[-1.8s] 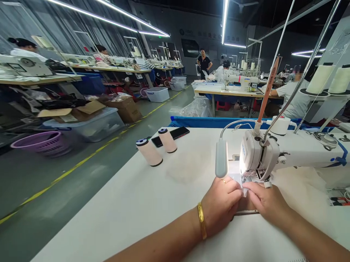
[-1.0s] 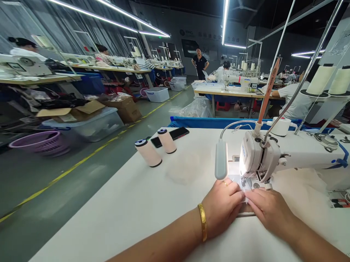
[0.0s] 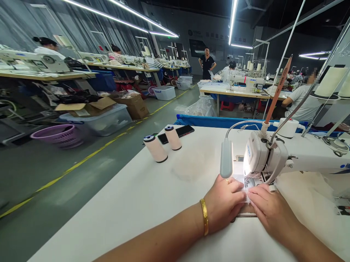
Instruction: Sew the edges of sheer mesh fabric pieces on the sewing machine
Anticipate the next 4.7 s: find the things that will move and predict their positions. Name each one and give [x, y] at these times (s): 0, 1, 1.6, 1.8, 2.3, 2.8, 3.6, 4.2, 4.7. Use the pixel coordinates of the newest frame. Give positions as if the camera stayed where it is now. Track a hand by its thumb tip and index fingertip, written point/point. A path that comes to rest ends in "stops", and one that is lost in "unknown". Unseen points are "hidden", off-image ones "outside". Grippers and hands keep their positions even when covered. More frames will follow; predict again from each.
sheer mesh fabric piece: [247, 199] [247, 198] [247, 194] [247, 193] [247, 189] [239, 188] [181, 231] [180, 178] [195, 164]
left hand: [241, 199]/[245, 201] [241, 201]/[246, 202] [241, 197]/[245, 199] [240, 192]/[244, 195] [241, 187]/[240, 190] [227, 201]/[229, 201] [167, 219]/[175, 221] [170, 158]/[165, 165] [178, 155]/[175, 161]
right hand: [256, 198]/[249, 206] [257, 196]/[247, 196] [257, 197]/[246, 198] [257, 193]/[247, 192] [255, 193]/[247, 182] [254, 202]/[242, 199] [202, 222]/[209, 223] [197, 168]/[205, 173] [206, 142]/[208, 145]

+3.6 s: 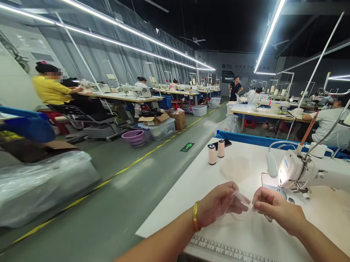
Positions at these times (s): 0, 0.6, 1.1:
sheer mesh fabric piece: [241, 204] [233, 174] [234, 169]
left hand: [238, 190]/[237, 196] [228, 159]/[222, 164] [225, 159]/[223, 164]
right hand: [252, 203]/[254, 208] [244, 169]/[247, 174] [242, 153]/[243, 155]

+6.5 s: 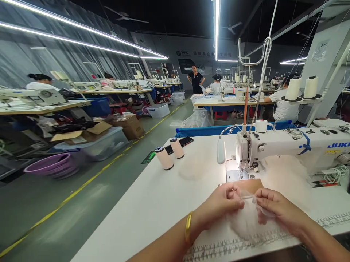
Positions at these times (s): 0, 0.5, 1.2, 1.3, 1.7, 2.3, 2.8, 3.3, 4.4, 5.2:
sheer mesh fabric piece: [248, 217] [245, 200] [243, 205] [244, 205] [244, 207] [244, 208] [243, 209] [243, 207] [246, 204] [246, 201]
left hand: [247, 207]/[240, 199] [246, 195]/[239, 192] [247, 185]/[243, 196] [246, 186]/[245, 196] [244, 187]/[239, 190] [245, 188]/[239, 190] [246, 189]/[241, 189] [248, 190]/[242, 186] [239, 186]/[240, 195] [240, 188]/[243, 189]
right hand: [256, 198]/[259, 207] [243, 187]/[248, 191] [244, 184]/[245, 189] [244, 184]/[247, 190] [244, 185]/[248, 191] [245, 186]/[248, 193] [246, 189]/[247, 195] [247, 188]/[249, 195] [246, 183]/[246, 186] [251, 181]/[244, 183]

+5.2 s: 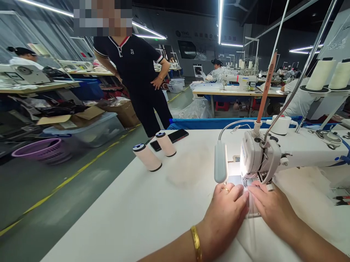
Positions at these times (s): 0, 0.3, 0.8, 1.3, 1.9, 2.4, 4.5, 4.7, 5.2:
sheer mesh fabric piece: [252, 218] [251, 219] [251, 217] [249, 211] [252, 195] [251, 210] [246, 195] [248, 192] [250, 208]
left hand: [245, 202]/[248, 202] [243, 201]/[247, 201] [243, 202]/[247, 202] [233, 208]/[238, 215] [241, 196]/[241, 201] [249, 208]/[246, 219] [243, 198]/[244, 198] [246, 194]/[246, 200] [240, 209]/[248, 214]
right hand: [258, 192]/[249, 193] [258, 191]/[248, 190] [259, 193]/[248, 190] [258, 211]/[254, 216] [260, 186]/[262, 201] [257, 206]/[265, 218] [255, 197]/[250, 200] [255, 191]/[254, 201] [256, 215]/[255, 220]

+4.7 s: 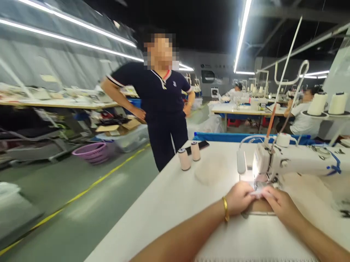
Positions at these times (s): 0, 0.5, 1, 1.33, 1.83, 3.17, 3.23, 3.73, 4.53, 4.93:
sheer mesh fabric piece: [258, 196] [260, 208] [259, 206] [258, 203] [258, 202] [257, 196] [257, 197] [255, 193] [257, 204] [259, 205]
left hand: [257, 198]/[257, 204] [252, 208]/[259, 214] [250, 204]/[257, 210] [249, 197]/[255, 203] [248, 204]/[254, 208] [251, 192]/[253, 198] unknown
right hand: [264, 193]/[264, 203] [265, 213]/[264, 219] [266, 211]/[261, 214] [266, 207]/[259, 207] [265, 206]/[258, 205] [265, 200]/[257, 196] [265, 200]/[256, 195] [265, 200]/[256, 194] [271, 206]/[262, 211] [268, 206]/[259, 209]

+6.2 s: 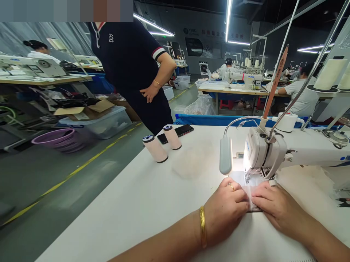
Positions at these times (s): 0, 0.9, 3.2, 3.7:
left hand: [245, 207]/[250, 212] [238, 197]/[246, 198] unknown
right hand: [261, 202]/[249, 205] [262, 195]/[248, 196] unknown

